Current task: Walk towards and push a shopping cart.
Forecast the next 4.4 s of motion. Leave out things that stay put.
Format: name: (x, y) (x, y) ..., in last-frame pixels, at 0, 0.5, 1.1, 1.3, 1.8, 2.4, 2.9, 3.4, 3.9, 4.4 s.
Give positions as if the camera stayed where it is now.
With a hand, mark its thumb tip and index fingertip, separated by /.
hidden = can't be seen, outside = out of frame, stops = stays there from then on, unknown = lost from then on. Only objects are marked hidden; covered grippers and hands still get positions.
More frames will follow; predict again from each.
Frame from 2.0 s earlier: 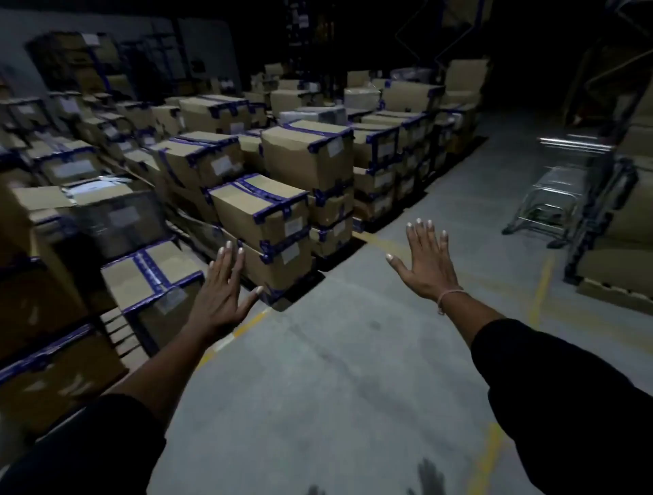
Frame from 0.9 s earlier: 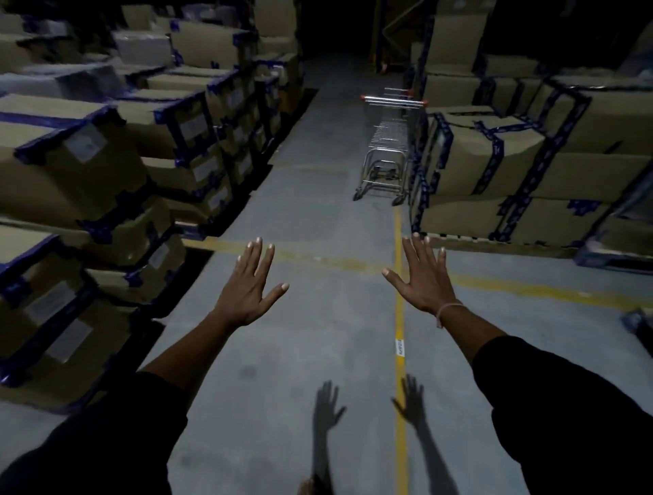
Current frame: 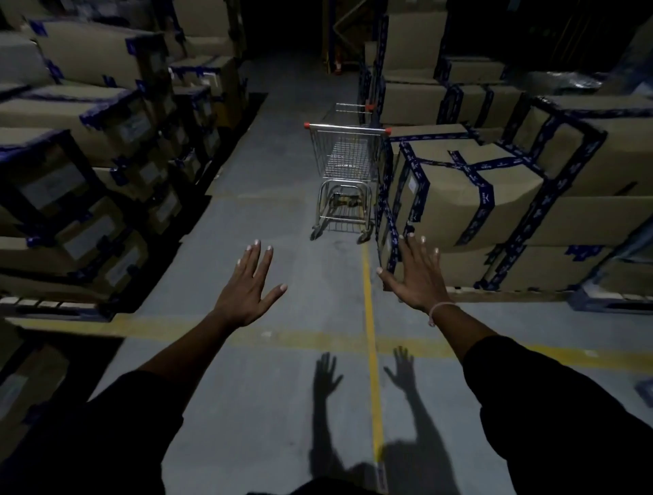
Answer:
metal shopping cart with orange trim: (347, 165) (347, 165) (347, 165) (347, 165) (348, 104) (341, 103) (321, 108) (302, 117) (279, 130) (260, 142)
left hand: (282, 286)/(268, 248) (299, 196)/(289, 174) (313, 139)/(309, 125) (323, 125)/(318, 117) (339, 119)/(329, 128) (332, 125)/(317, 134) (315, 133)/(299, 144) (302, 143)/(286, 156) (283, 159)/(270, 173) (271, 172)/(262, 194)
right hand: (379, 269)/(402, 237) (361, 185)/(378, 168) (353, 132)/(369, 123) (356, 124)/(369, 117) (358, 120)/(364, 128) (345, 125)/(359, 131) (328, 128)/(346, 139) (315, 144)/(334, 151) (296, 155)/(314, 160) (282, 165)/(295, 165)

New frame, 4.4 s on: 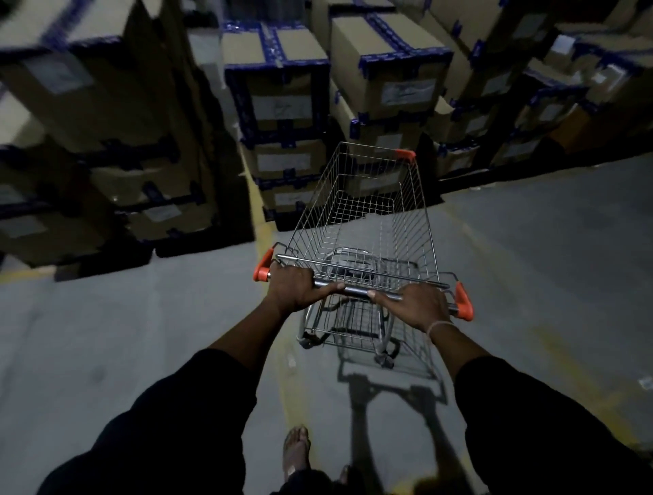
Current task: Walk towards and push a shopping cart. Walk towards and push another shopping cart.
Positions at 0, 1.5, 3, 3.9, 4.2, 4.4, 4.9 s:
metal shopping cart with orange trim: (362, 240) (193, 232) (189, 222) (202, 234) (202, 234) (202, 234) hidden
left hand: (341, 287)/(301, 296) (110, 284)/(81, 304) (101, 267)/(80, 287) outside outside outside unknown
right hand: (371, 294)/(406, 311) (148, 279)/(197, 281) (141, 265)/(191, 267) outside/(23, 251) outside outside outside

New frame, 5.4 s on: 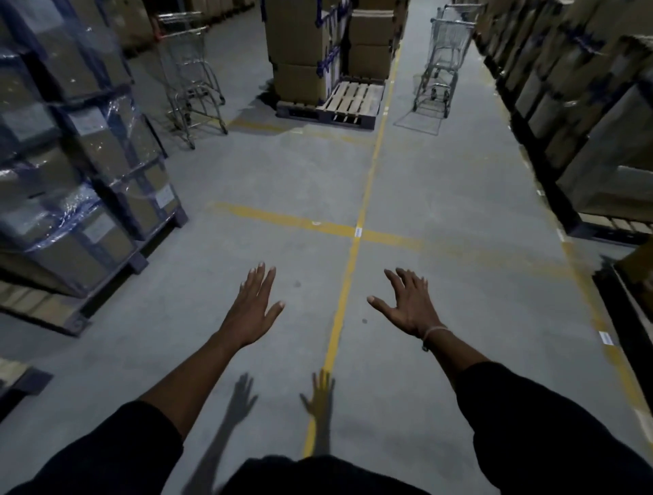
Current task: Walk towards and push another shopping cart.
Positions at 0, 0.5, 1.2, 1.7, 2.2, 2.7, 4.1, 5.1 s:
metal shopping cart with orange trim: (187, 87) (187, 87) (187, 87) (187, 87) (187, 87) (187, 87) (187, 87) (184, 20)
left hand: (281, 302)/(271, 269) (274, 221)/(266, 200) (265, 140)/(258, 126) (265, 105)/(255, 95) (247, 85)/(240, 88) (232, 64)/(224, 62) (186, 26)/(175, 26) (190, 27)/(181, 41)
right hand: (372, 296)/(387, 272) (332, 200)/(344, 189) (305, 122)/(316, 120) (293, 87)/(298, 86) (268, 71)/(273, 74) (249, 55)/(253, 56) (193, 23)/(194, 25) (195, 25)/(204, 32)

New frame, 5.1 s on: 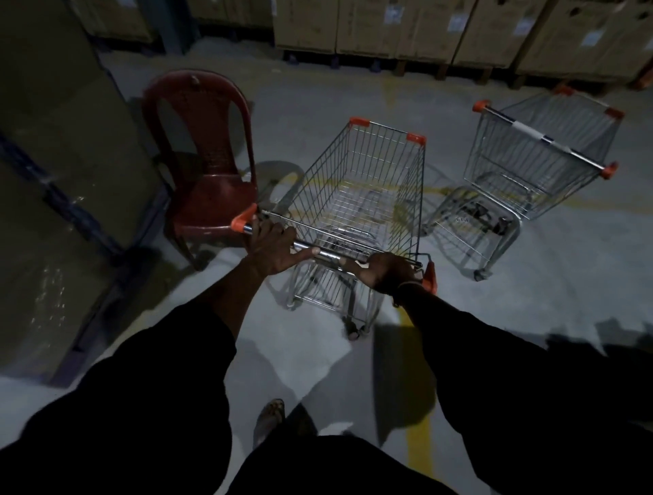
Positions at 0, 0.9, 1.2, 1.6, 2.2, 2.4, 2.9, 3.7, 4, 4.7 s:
metal shopping cart with orange trim: (352, 214) (308, 264) (275, 290) (219, 335) (116, 447) outside outside outside outside outside
left hand: (319, 250)/(289, 243) (279, 412)/(233, 399) outside outside outside outside outside unknown
right hand: (339, 260)/(370, 282) (307, 427)/(348, 400) outside outside outside outside outside outside outside unknown

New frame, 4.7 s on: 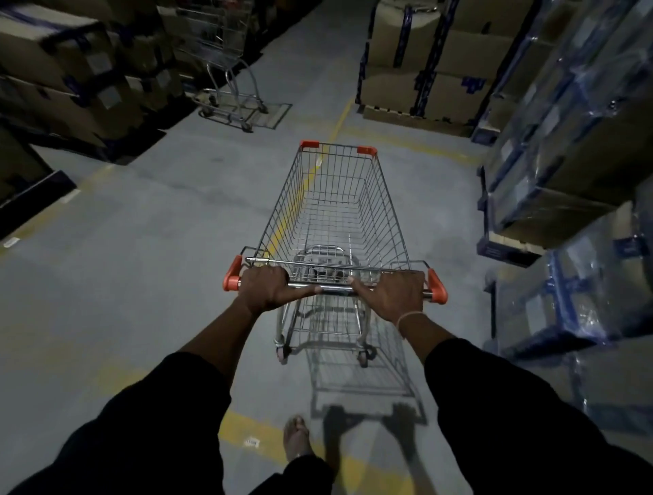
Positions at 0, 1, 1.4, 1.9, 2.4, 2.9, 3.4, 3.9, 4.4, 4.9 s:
metal shopping cart with orange trim: (333, 237) (307, 100) (291, 77) (267, 50) (252, 31) (238, 20) (219, 8) outside outside outside
left hand: (316, 291)/(273, 296) (303, 130)/(279, 140) (293, 103)/(270, 115) (273, 68)/(253, 82) (258, 50)/(241, 63) (247, 38)/(232, 51) (231, 24)/(219, 37) (216, 12)/(205, 29) (210, 9)/(200, 26) (210, 5)/(201, 25)
right hand: (349, 282)/(388, 303) (324, 117)/(346, 138) (309, 91)/(330, 109) (286, 57)/(302, 79) (269, 40)/(286, 55) (255, 31)/(271, 40) (236, 17)/(252, 25) (220, 6)/(237, 18) (213, 2)/(228, 14) (211, 3)/(226, 13)

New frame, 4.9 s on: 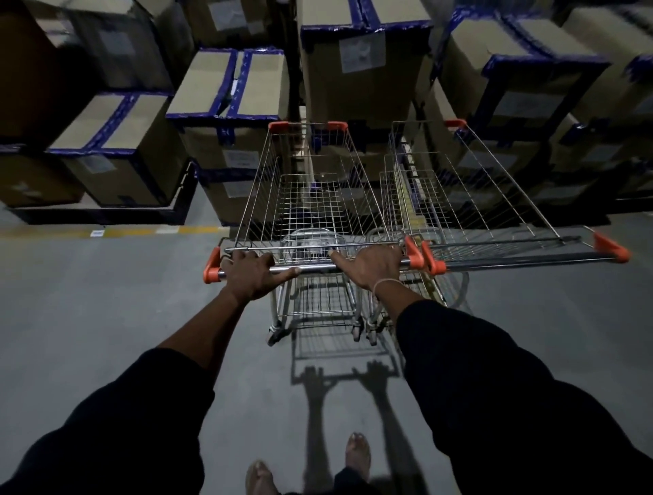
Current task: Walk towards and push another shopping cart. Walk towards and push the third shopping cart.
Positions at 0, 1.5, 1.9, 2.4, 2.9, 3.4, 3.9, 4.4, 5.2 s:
metal shopping cart with orange trim: (311, 219) (119, 335) hidden hidden hidden hidden hidden hidden hidden
left hand: (299, 269)/(270, 271) outside outside outside outside outside outside outside outside
right hand: (331, 255)/(371, 281) outside outside outside outside outside outside outside outside

